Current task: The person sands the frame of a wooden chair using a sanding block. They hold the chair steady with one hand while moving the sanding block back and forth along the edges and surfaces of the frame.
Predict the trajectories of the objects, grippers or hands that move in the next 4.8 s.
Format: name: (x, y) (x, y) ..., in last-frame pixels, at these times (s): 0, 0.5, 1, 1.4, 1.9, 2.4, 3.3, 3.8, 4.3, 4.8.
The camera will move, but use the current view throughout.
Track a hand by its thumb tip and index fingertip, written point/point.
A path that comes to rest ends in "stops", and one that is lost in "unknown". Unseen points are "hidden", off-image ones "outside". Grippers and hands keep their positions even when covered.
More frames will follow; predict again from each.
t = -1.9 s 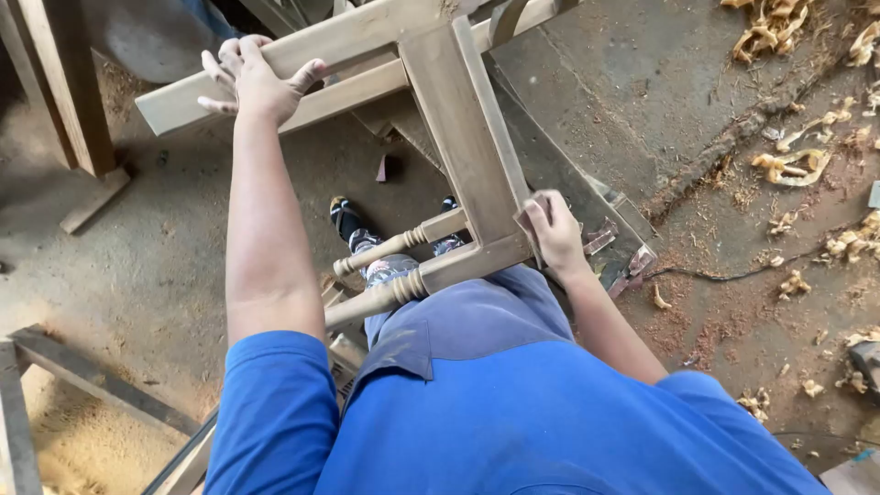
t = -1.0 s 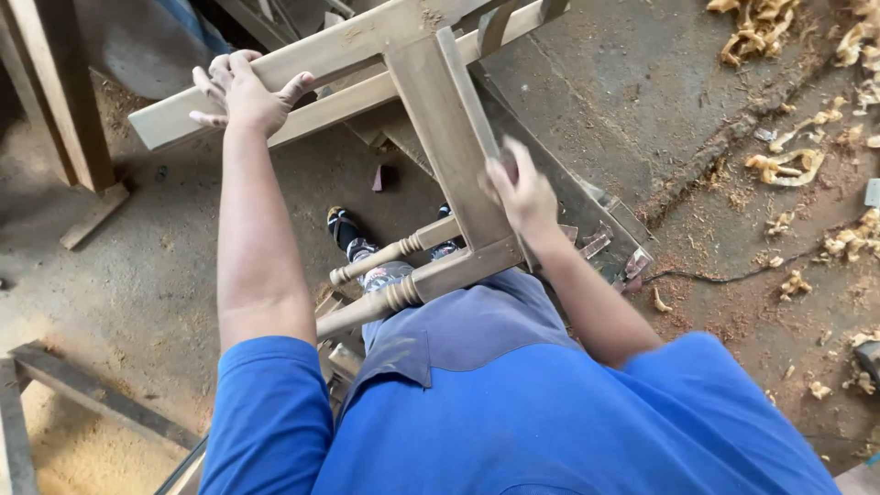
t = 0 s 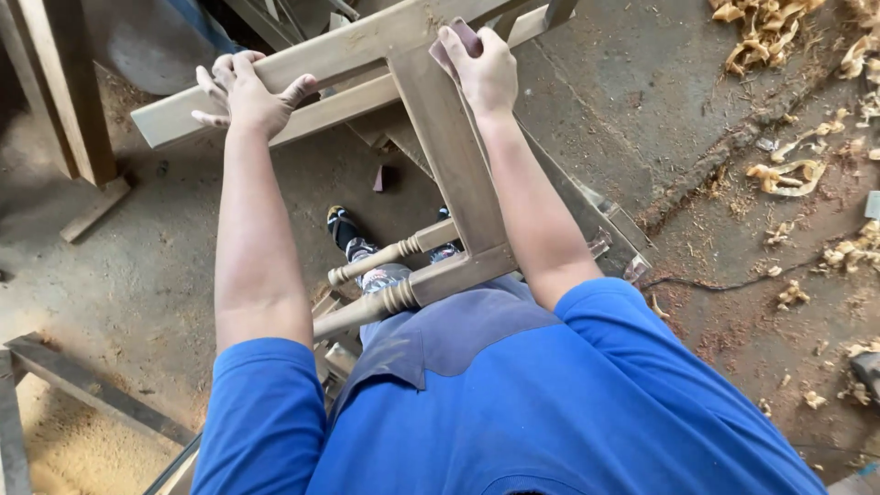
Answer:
reddish-brown sanding block: (458, 40) (457, 39) (458, 42) (530, 236) (459, 42) (574, 278) (499, 147) (469, 74) (484, 106) (533, 238)
right hand: (442, 31)/(471, 62) (443, 29)/(464, 61) (441, 30)/(469, 57) (519, 231)/(531, 247) (443, 26)/(462, 49) (555, 274)/(589, 291) (486, 141)/(500, 162) (455, 66)/(472, 89) (469, 97)/(479, 120) (520, 233)/(533, 254)

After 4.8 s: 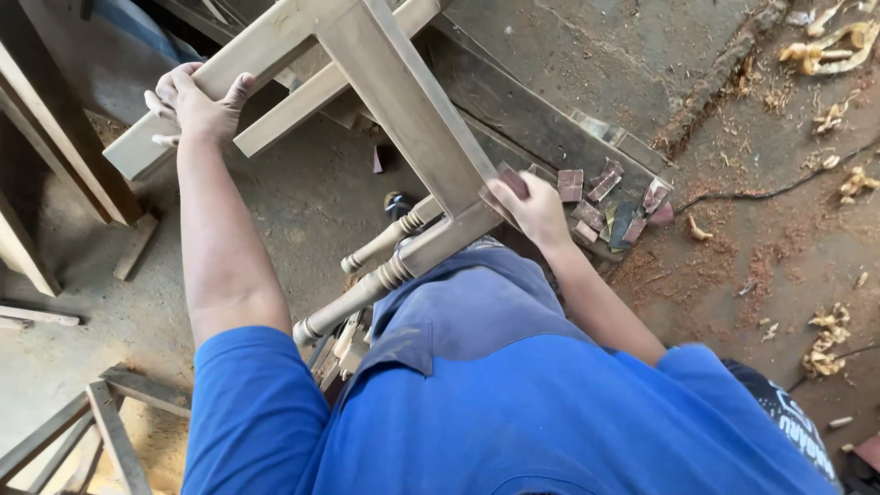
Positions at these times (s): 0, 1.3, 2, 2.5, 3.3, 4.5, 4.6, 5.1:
wooden chair: (406, 110) (409, 114) (426, 130) (412, 119) (408, 108) stops
reddish-brown sanding block: (507, 187) (469, 106) (526, 209) (526, 213) (430, 75) (406, 46) (387, 20) (489, 166)
left hand: (251, 69)/(206, 72) (390, 258)/(378, 270) (367, 238)/(363, 243) (360, 241)/(356, 246) (349, 245)/(351, 248) (341, 248)/(345, 251) stops
right hand: (491, 185)/(512, 204) (443, 110)/(473, 116) (514, 204)/(524, 212) (514, 210)/(523, 209) (414, 68)/(419, 73) (391, 38)/(397, 58) (372, 9)/(386, 32) (475, 160)/(489, 176)

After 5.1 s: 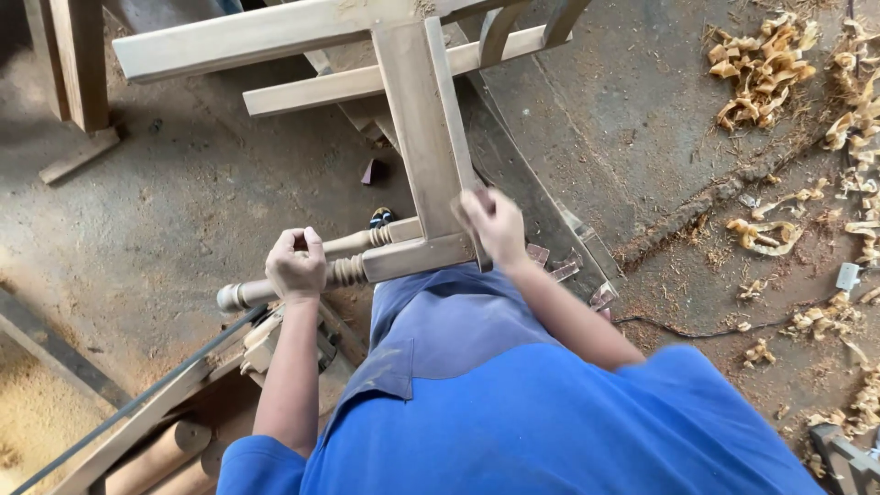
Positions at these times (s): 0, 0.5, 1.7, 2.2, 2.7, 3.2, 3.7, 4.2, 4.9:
wooden chair: (419, 127) (424, 133) (420, 134) (416, 136) (431, 148) (438, 160) (447, 141) (440, 153) (410, 145)
reddish-brown sanding block: (476, 206) (465, 129) (468, 256) (424, 87) (486, 276) hidden hidden hidden hidden
left hand: (306, 231)/(308, 236) (309, 235)/(309, 241) (315, 236)/(315, 242) (306, 240)/(309, 245) (376, 308)/(369, 308) (382, 244)/(376, 226) (397, 265)/(399, 255) (411, 321)/(403, 305) (362, 299)/(353, 286)
right hand: (465, 196)/(472, 215) (451, 125)/(466, 149) (460, 248)/(482, 237) (418, 58)/(431, 53) (478, 266)/(490, 224) (492, 283)/(483, 245) (492, 286)/(509, 269) (462, 164)/(510, 170) (411, 52)/(455, 86)

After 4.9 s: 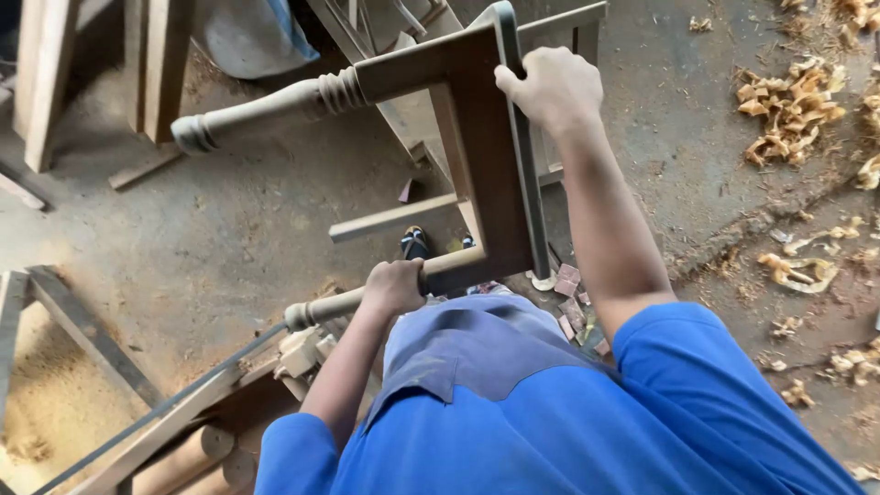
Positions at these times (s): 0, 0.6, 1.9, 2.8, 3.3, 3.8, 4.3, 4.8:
wooden chair: (488, 148) (452, 136) hidden (458, 142) (450, 139) stops
reddish-brown sanding block: hidden hidden (508, 165) (461, 36) (502, 158) (485, 116) (447, 20) outside
left hand: (428, 290)/(418, 278) (399, 281)/(398, 264) unknown
right hand: (502, 68)/(538, 97) (444, 39)/(473, 58) (493, 154)/(507, 168) (444, 28)/(459, 39) (486, 147)/(500, 160) (467, 109)/(478, 113) (432, 15)/(449, 29) outside/(448, 12)

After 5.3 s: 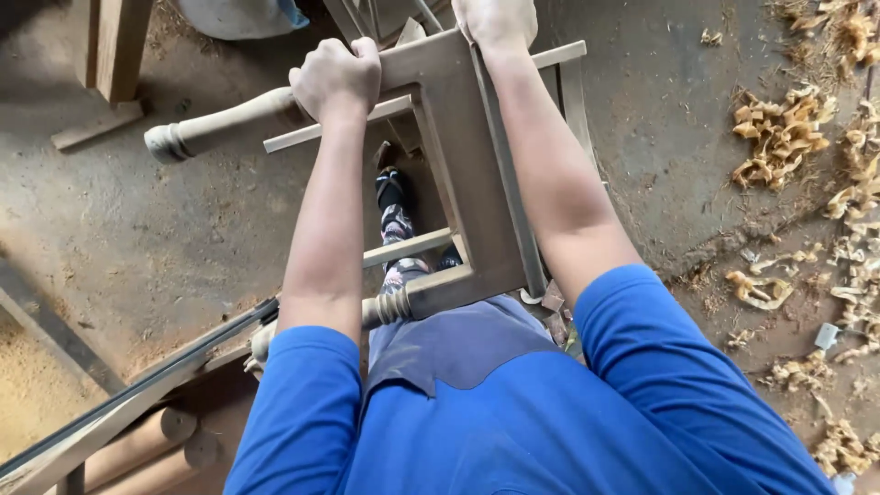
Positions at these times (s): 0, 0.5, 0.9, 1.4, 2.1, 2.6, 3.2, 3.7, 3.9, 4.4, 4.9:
wooden chair: (470, 165) (467, 169) (466, 167) (470, 164) (458, 161) (459, 163) (457, 163) (460, 161) (454, 149) (465, 161) (467, 172)
reddish-brown sanding block: (486, 21) (483, 18) (502, 88) (509, 104) (537, 231) (544, 228) (507, 101) (547, 253) (522, 155) (534, 227) (490, 88)
left hand: (354, 42)/(346, 65) (355, 43)/(349, 62) (354, 42)/(339, 46) (354, 40)/(353, 64) (353, 34)/(349, 58) (354, 33)/(354, 66) (353, 28)/(352, 58) (349, 25)/(348, 52) (349, 25)/(339, 47) (355, 22)/(342, 40) (353, 29)/(343, 51)
right hand: outside/(472, 27) outside/(481, 18) (487, 72)/(508, 98) (492, 92)/(512, 119) (524, 223)/(538, 240) (530, 221)/(528, 226) (489, 103)/(503, 104) (534, 249)/(547, 262) (500, 161)/(518, 176) (532, 227)/(534, 224) (487, 75)/(505, 81)

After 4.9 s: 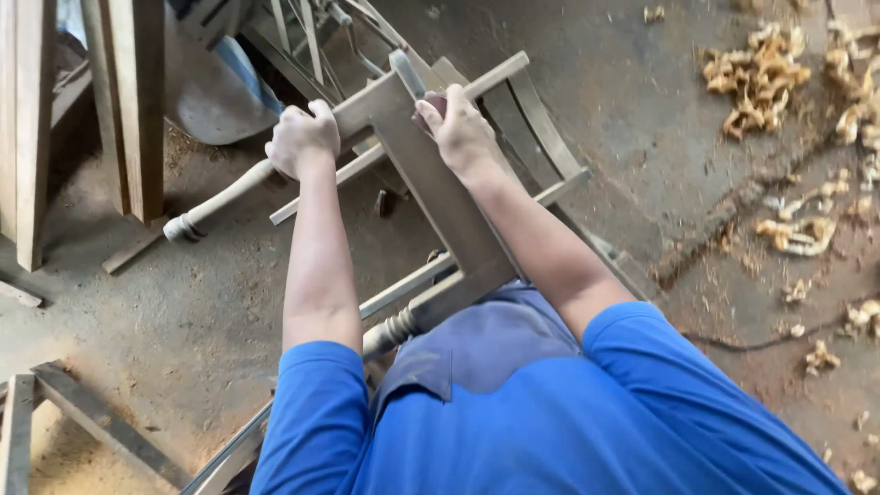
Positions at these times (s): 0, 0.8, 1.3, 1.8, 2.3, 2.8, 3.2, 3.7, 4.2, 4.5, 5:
wooden chair: (440, 186) (435, 177) (431, 171) (434, 171) (437, 172) (435, 168) (435, 171) (434, 171) (433, 166) (438, 177) (436, 167)
reddish-brown sanding block: (432, 107) (406, 49) (484, 176) (467, 149) (403, 41) (501, 197) (425, 68) (496, 204) (476, 159) (549, 249) (519, 224)
right hand: (424, 98)/(444, 98) (397, 46)/(419, 56) (473, 166)/(484, 165) (457, 144)/(467, 145) (394, 36)/(415, 44) (491, 192)/(507, 201) (414, 67)/(428, 78) (484, 192)/(497, 196) (464, 154)/(467, 160) (544, 243)/(549, 253) (511, 223)/(524, 235)

